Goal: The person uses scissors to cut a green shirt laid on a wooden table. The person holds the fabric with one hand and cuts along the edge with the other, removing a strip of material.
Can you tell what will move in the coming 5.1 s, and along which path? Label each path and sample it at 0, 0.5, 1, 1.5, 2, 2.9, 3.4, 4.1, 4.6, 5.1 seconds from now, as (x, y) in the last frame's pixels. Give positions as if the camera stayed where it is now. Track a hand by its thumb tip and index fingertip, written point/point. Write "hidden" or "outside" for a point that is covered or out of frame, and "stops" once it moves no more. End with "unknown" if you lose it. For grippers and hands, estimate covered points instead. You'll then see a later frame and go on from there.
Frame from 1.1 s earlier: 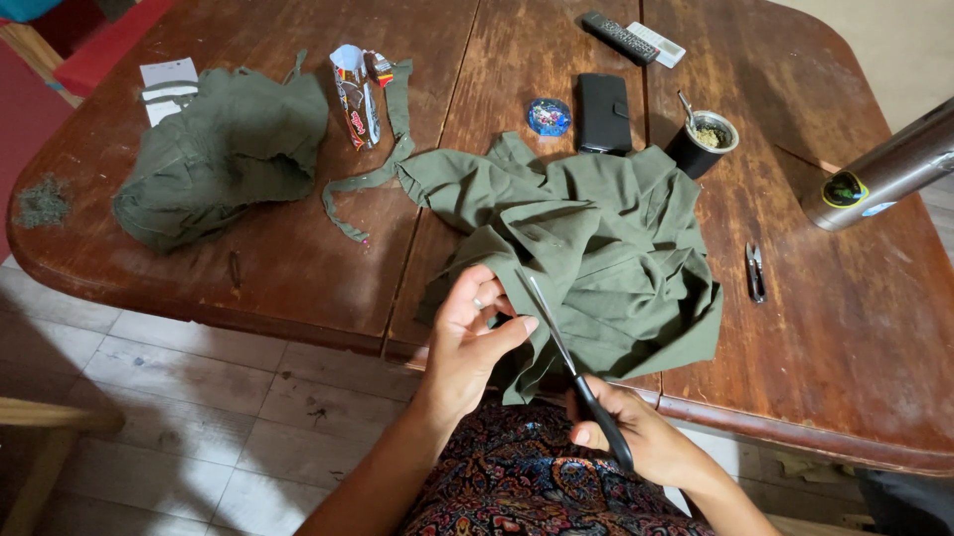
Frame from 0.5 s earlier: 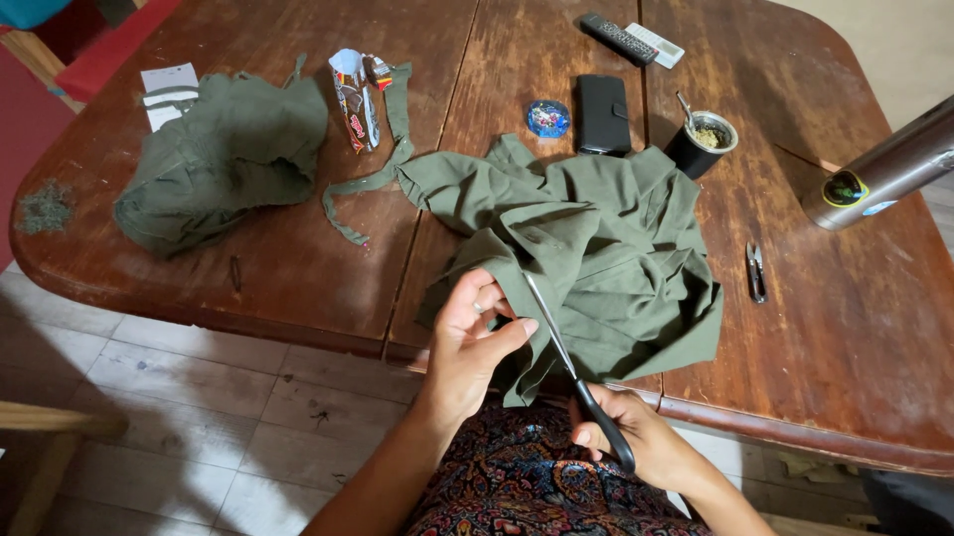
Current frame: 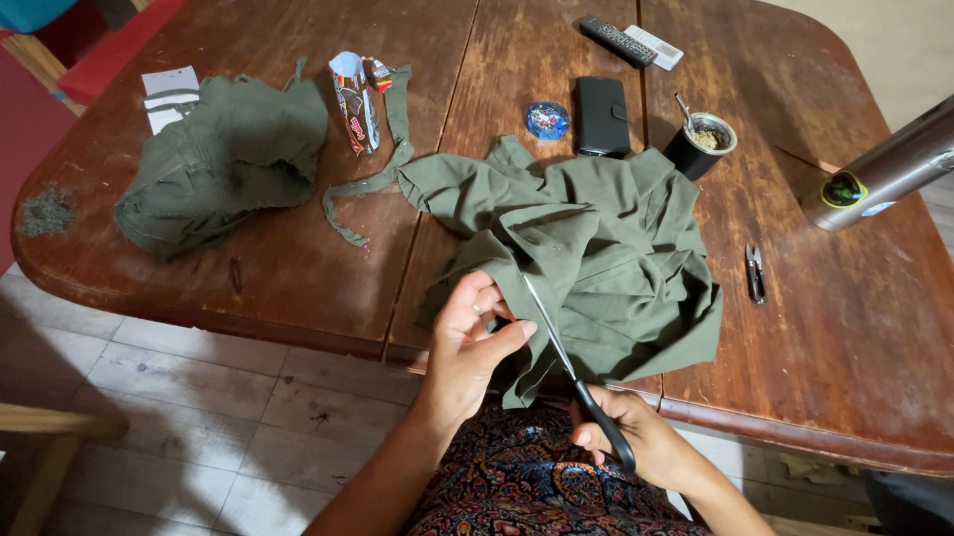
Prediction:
black-handled scissors: (577, 383) (577, 377) (588, 398) (593, 397) (573, 404) (565, 386) (566, 379) stops
left hand: (533, 327)/(518, 286) (534, 329)/(521, 291) (497, 286)/(512, 268) (479, 300)/(461, 311) (439, 286)/(466, 269) (504, 317)/(478, 302) (516, 325)/(493, 304) (524, 326)/(504, 303) stops
right hand: (570, 432)/(587, 438) (573, 429)/(592, 433) (586, 447)/(608, 456) (592, 446)/(609, 456) (576, 459)/(601, 454) (575, 447)/(574, 444) (573, 439)/(576, 435) (571, 433)/(590, 435) (575, 436)/(594, 434) (573, 432)/(596, 439)

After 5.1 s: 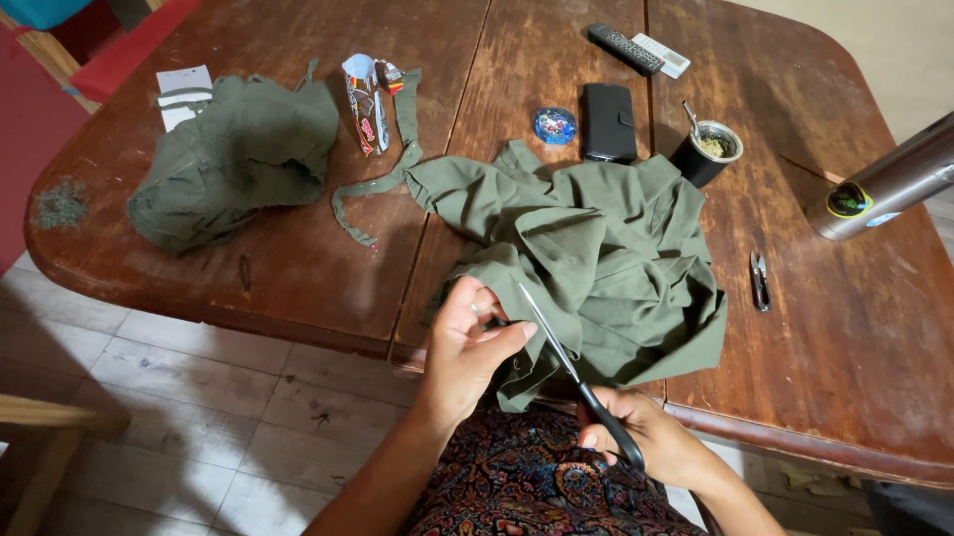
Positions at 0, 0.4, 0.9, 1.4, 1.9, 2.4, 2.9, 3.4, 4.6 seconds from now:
black-handled scissors: (578, 383) (575, 378) (576, 377) (575, 380) (586, 406) (569, 395) (568, 391) (567, 387) (566, 382)
left hand: (532, 328)/(513, 308) (534, 331)/(515, 309) (535, 333)/(518, 307) (536, 341)/(519, 294) (497, 327)/(466, 343) (509, 341)/(503, 304) (517, 344)/(515, 311) (518, 343)/(516, 308) (525, 349)/(524, 324)
right hand: (578, 435)/(600, 443) (575, 432)/(594, 437) (579, 430)/(594, 438) (575, 434)/(596, 440) (594, 461)/(602, 466) (578, 450)/(583, 446) (580, 448)/(573, 447) (575, 444)/(580, 441) (573, 441)/(582, 439)

